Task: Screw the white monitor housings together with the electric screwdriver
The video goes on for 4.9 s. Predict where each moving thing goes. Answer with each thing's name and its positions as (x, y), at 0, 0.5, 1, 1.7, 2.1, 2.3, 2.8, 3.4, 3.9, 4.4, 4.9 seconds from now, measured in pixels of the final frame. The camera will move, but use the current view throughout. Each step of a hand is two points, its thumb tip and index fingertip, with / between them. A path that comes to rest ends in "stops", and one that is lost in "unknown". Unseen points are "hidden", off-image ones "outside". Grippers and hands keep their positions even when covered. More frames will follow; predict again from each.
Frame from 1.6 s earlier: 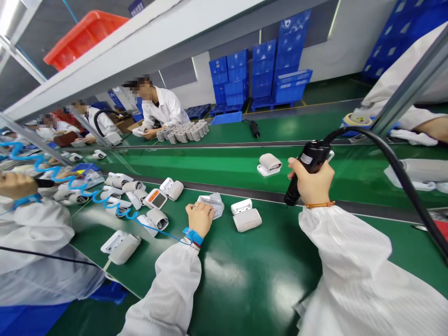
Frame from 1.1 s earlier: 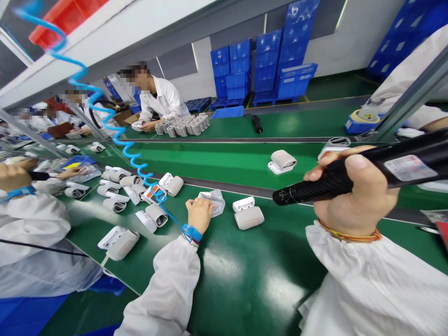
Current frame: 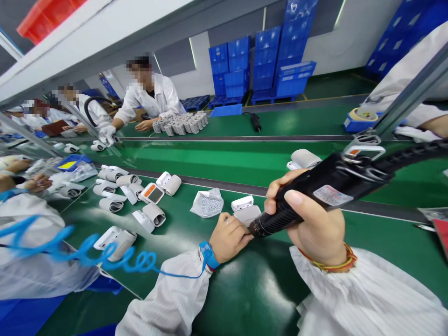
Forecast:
black electric screwdriver: (318, 193) (351, 191) (333, 192) (309, 184) (303, 185) (303, 186) (355, 159) (310, 161) (310, 157) (305, 166) (306, 167)
white wrist monitor with grey cuff: (245, 210) (245, 210) (262, 224) (262, 230) (260, 230) (259, 230) (249, 216) (269, 178) (280, 157) stops
left hand: (252, 234)/(248, 234) (260, 238)/(241, 201) (265, 238)/(258, 209) (269, 243)/(264, 213) (268, 245)/(262, 213) (268, 246)/(262, 212) (257, 236)/(251, 199) (250, 179)/(244, 175) (221, 185)/(217, 180) (212, 204)/(211, 205) (209, 201)/(212, 201)
right hand: (286, 192)/(281, 189) (303, 191)/(298, 183) (334, 172)/(330, 168) (280, 180)/(285, 176) (274, 181)/(278, 183) (271, 183)/(275, 185) (333, 147)/(338, 154) (293, 153)/(302, 157) (294, 153)/(300, 156) (285, 158)/(295, 159) (286, 158)/(297, 161)

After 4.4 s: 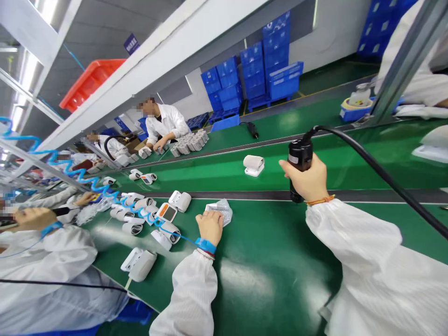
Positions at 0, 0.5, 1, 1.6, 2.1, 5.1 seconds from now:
black electric screwdriver: (300, 166) (301, 167) (301, 167) (298, 171) (291, 178) hidden
left hand: (222, 215)/(222, 217) (219, 213)/(222, 213) (221, 213)/(220, 217) (278, 230)/(272, 232) (274, 228)/(271, 229) (193, 171)/(187, 170)
right hand: (279, 162)/(290, 161) (280, 161)/(291, 162) (280, 162)/(290, 160) (280, 158)/(284, 164) (272, 167)/(276, 171) unknown

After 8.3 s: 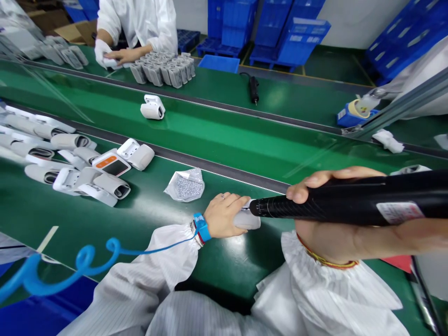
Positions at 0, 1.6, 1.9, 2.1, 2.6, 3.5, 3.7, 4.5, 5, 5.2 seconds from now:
black electric screwdriver: (364, 201) (349, 206) (364, 190) (320, 172) (316, 169) (317, 169) (316, 169) (314, 169) (314, 169) (318, 171)
white wrist monitor with grey cuff: (247, 217) (244, 222) (235, 211) (235, 213) (244, 141) (309, 121) stops
white wrist monitor with grey cuff: (153, 107) (153, 107) (153, 107) (153, 107) (153, 107) (210, 128) (233, 167) (235, 197) stops
left hand: (249, 227)/(249, 199) (250, 228)/(251, 200) (243, 220)/(245, 188) (238, 217)/(245, 188) (244, 158)/(233, 128) (211, 123)/(210, 121) (229, 157)/(226, 154) (194, 183)/(195, 189) (197, 184)/(199, 184) (236, 218)/(231, 217)
right hand: outside/(333, 175) outside/(326, 190) outside/(369, 172) (345, 156)/(315, 161) (333, 154)/(307, 160) (332, 153)/(309, 158) (329, 154)/(308, 158) (331, 154)/(309, 158) (328, 154)/(307, 159) (340, 154)/(315, 160)

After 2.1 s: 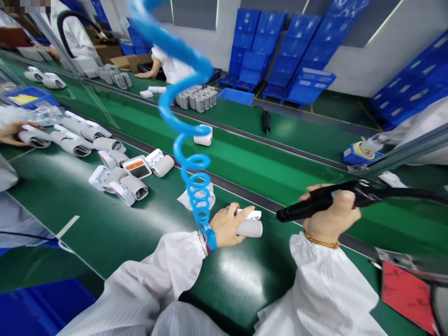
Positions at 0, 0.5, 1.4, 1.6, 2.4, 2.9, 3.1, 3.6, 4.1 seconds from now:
black electric screwdriver: (326, 201) (322, 198) (323, 198) (322, 198) (320, 198) (320, 198) (324, 200) (318, 223) (323, 227)
white wrist monitor with grey cuff: (250, 224) (265, 165) (316, 159) stops
white wrist monitor with grey cuff: (203, 136) (203, 136) (228, 148) (246, 185) (243, 215) stops
left hand: (243, 236)/(253, 207) (253, 179)/(246, 151) (227, 144)/(226, 142) (241, 176)/(238, 173) (205, 196)/(204, 201) (209, 196)/(209, 197) (242, 235)/(237, 234) (249, 247)/(241, 241) (247, 245)/(241, 240)
right hand: (347, 190)/(321, 191) (337, 187)/(314, 189) (336, 186)/(316, 188) (333, 186)/(314, 188) (335, 186)/(316, 188) (333, 186)/(314, 188) (343, 187)/(321, 190) (363, 227)/(301, 205) (372, 234)/(304, 205)

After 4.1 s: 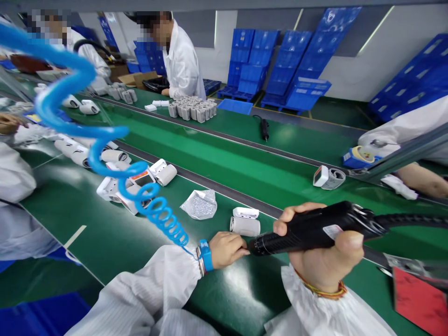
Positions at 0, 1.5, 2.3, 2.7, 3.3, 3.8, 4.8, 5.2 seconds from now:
black electric screwdriver: (318, 231) (356, 233) (347, 232) (346, 230) (375, 244) (323, 203) stops
white wrist monitor with grey cuff: (245, 222) (255, 241) (257, 241) (257, 241) (251, 228) (249, 226) (266, 173) (266, 173)
left hand: (251, 253)/(244, 248) (258, 254)/(256, 226) (258, 252)/(258, 227) (259, 253)/(258, 226) (252, 245)/(252, 216) (248, 246)/(250, 211) (254, 189)/(238, 173) (208, 202)/(207, 204)
right hand: (361, 236)/(301, 210) (422, 251)/(337, 212) (404, 249)/(327, 212) (393, 244)/(323, 211) outside/(364, 219) (335, 194)/(314, 195) (343, 189)/(325, 190) (338, 189)/(320, 192)

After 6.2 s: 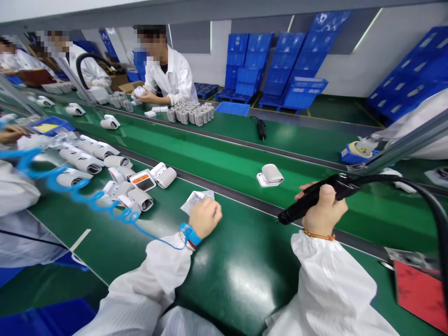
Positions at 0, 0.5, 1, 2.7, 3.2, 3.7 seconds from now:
black electric screwdriver: (316, 197) (321, 201) (323, 205) hidden hidden (280, 207)
left hand: (218, 208)/(218, 212) (256, 229)/(255, 228) (260, 233)/(257, 232) (266, 234)/(260, 229) (267, 243)/(258, 234) (264, 241)/(257, 231)
right hand: (328, 185)/(313, 187) (353, 191)/(320, 190) (364, 196)/(320, 193) unknown

